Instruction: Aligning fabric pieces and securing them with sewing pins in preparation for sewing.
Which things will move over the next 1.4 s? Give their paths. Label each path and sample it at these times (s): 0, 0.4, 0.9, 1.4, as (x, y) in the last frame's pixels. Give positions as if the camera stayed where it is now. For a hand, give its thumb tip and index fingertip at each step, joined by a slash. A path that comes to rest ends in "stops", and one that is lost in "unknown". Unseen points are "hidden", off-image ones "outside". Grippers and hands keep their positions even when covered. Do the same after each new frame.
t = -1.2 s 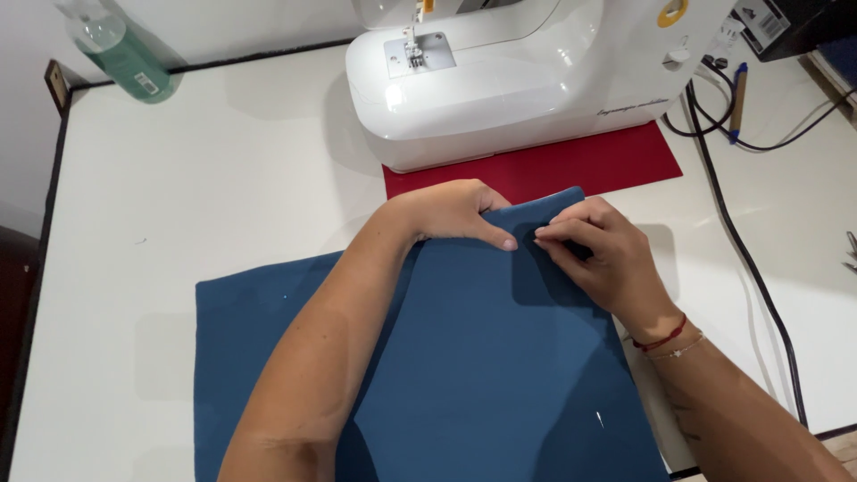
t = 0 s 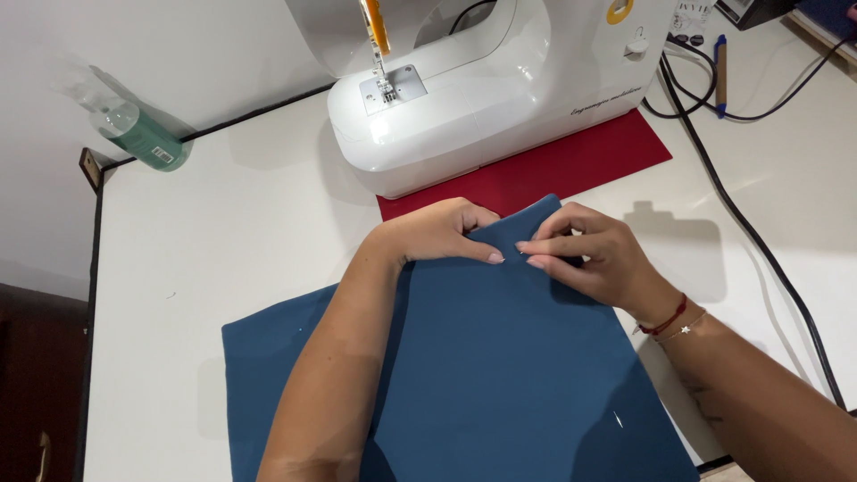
blue fabric: (455, 382) (449, 374) (421, 404) (437, 416)
left hand: (507, 270)/(517, 254) (478, 255)/(491, 227) (203, 453)/(194, 432) outside
right hand: (532, 255)/(522, 248) (538, 259)/(518, 220) (637, 310)/(619, 273) (621, 386)/(659, 415)

